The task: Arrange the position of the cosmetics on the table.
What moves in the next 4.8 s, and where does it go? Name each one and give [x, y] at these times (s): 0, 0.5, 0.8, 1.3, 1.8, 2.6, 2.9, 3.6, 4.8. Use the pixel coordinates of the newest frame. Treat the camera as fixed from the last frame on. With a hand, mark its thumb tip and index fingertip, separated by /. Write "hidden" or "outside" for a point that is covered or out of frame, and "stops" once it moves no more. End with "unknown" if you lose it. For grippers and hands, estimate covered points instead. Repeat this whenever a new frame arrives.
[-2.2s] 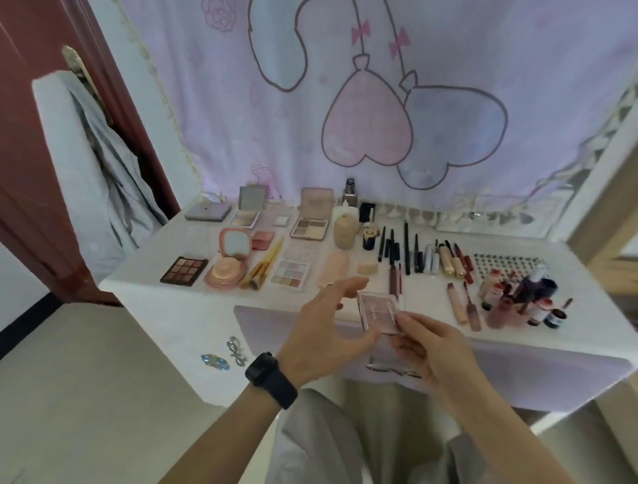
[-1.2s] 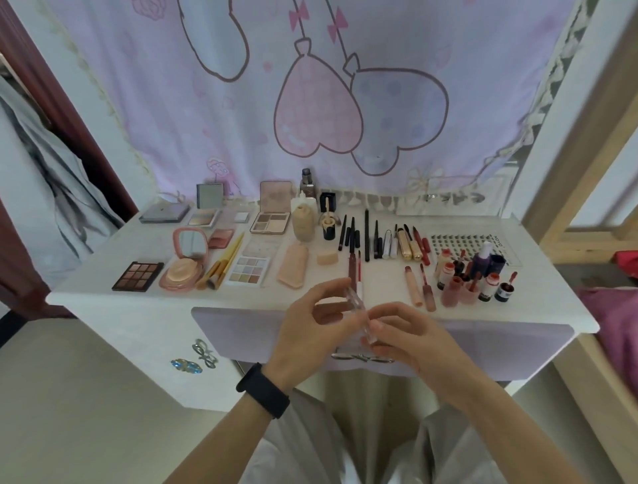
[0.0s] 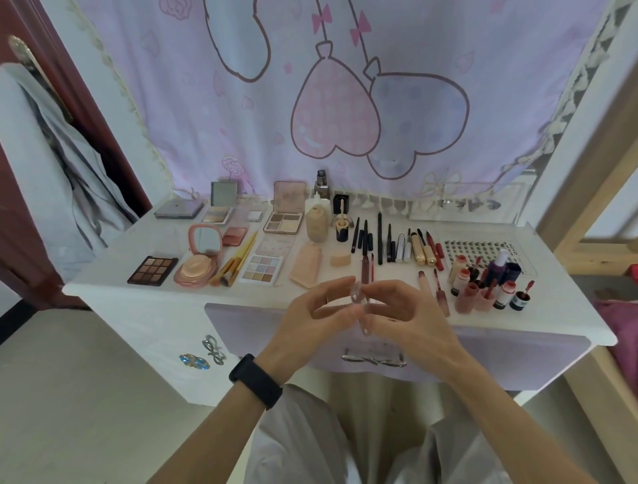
small pink blush palette with clear lid: [360, 304] [352, 294] [351, 291] [346, 287] [329, 284] [301, 297] [237, 293] [76, 288] [107, 261]
left hand: [362, 311]/[355, 277] [357, 301]/[348, 268] [356, 295]/[346, 272] [341, 284]/[340, 268] [311, 277]/[318, 267] [318, 316]/[308, 265] [262, 310]/[244, 267] [108, 282]/[78, 275] [133, 264]/[107, 256]
right hand: [358, 318]/[361, 290] [361, 309]/[355, 286] [365, 297]/[352, 276] [355, 282]/[345, 267] [357, 254]/[345, 270] [333, 268]/[324, 270] [313, 300]/[308, 283] [232, 319]/[234, 296] [231, 332]/[234, 295]

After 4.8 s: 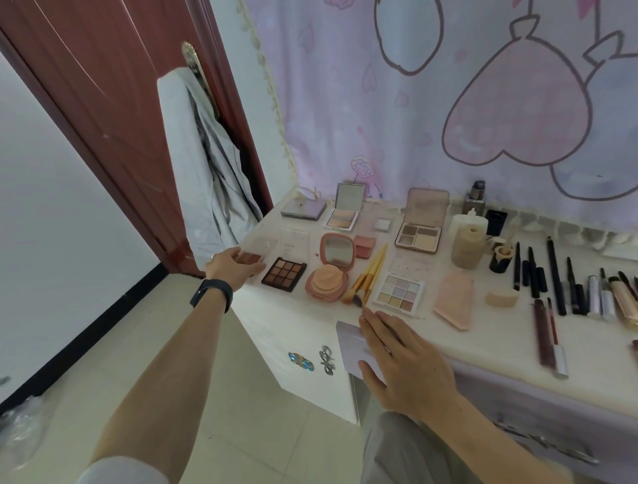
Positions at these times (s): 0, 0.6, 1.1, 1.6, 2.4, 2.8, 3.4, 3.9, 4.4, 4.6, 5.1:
silver mirrored compact with black and beige pans: [303, 208] [303, 208] [313, 208] [300, 199] [410, 268] [528, 337] [590, 352] [601, 359] [585, 372] [579, 373] [553, 334]
left hand: [265, 263]/[242, 252] [274, 226]/[265, 217] [328, 208]/[307, 214] [319, 195]/[284, 196] [421, 295]/[397, 237] [548, 386]/[525, 292] outside/[589, 271] outside/[594, 287] outside/[601, 304] [619, 446]/[597, 311] [568, 293]/[537, 301]
right hand: [363, 361]/[367, 318] [369, 348]/[365, 317] [365, 350]/[365, 319] [367, 352]/[365, 319] [468, 291]/[427, 296] [555, 345]/[548, 339] [597, 377]/[565, 368] [609, 382]/[567, 349] [613, 410]/[544, 348] [594, 399]/[538, 344] [590, 375]/[563, 330]

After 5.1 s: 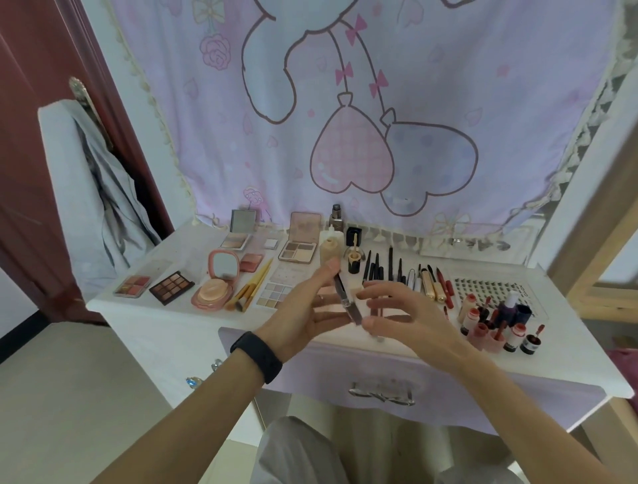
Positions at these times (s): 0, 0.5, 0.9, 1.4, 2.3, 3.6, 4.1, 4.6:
silver mirrored compact with black and beige pans: [347, 297] [367, 304] [366, 300] [364, 288] [346, 265] [348, 263] [343, 277] [346, 277]
left hand: [345, 265]/[350, 281] [349, 267]/[355, 286] [367, 285]/[356, 270] [366, 313]/[369, 257] [374, 294]/[347, 238] [370, 297]/[346, 228] [357, 319]/[345, 232] [359, 318]/[353, 234]
right hand: [362, 319]/[355, 295] [361, 307]/[361, 284] [360, 306]/[356, 282] [369, 273]/[357, 273] [373, 279]/[349, 270] [355, 274]/[338, 267] [346, 287]/[334, 278] [346, 288]/[335, 265]

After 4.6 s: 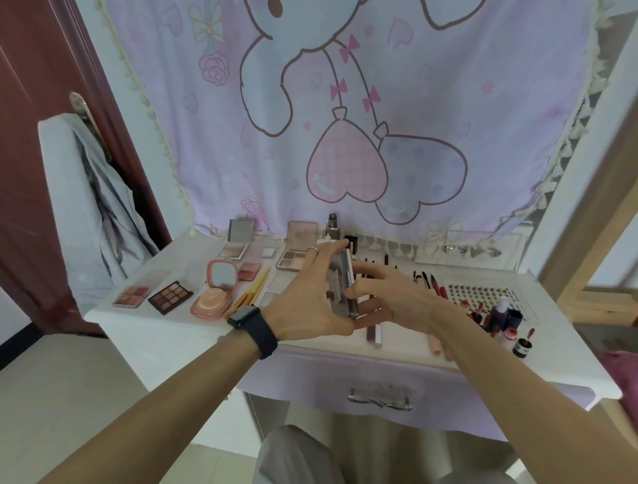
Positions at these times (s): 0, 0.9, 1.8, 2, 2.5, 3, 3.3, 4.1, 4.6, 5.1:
silver mirrored compact with black and beige pans: [343, 284] [345, 295] [321, 271] [326, 267] [310, 288] [291, 299] [271, 297] [148, 247] [184, 232] [191, 242]
left hand: [357, 324]/[350, 243] [355, 298]/[353, 248] [315, 248]/[332, 259] [303, 255]/[318, 260] [321, 313]/[307, 257] [304, 329]/[297, 276] [283, 325]/[286, 270] [175, 252]/[155, 251] [204, 235]/[174, 231] [206, 244]/[180, 246]
right hand: [343, 295]/[332, 273] [352, 288]/[341, 254] [327, 257]/[318, 265] [359, 242]/[350, 271] [339, 257]/[318, 265] [310, 272]/[293, 288] [294, 273]/[275, 279] [247, 351]/[245, 335] [247, 352]/[243, 330] [245, 349]/[241, 329]

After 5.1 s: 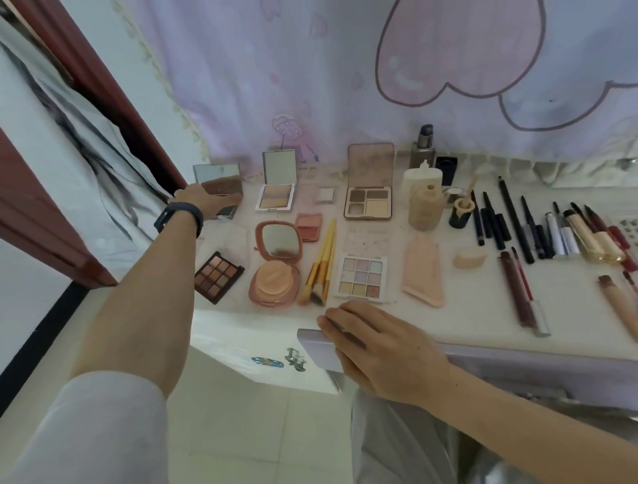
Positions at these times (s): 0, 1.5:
left hand: [241, 193]/[205, 197] [235, 282]/[197, 273]

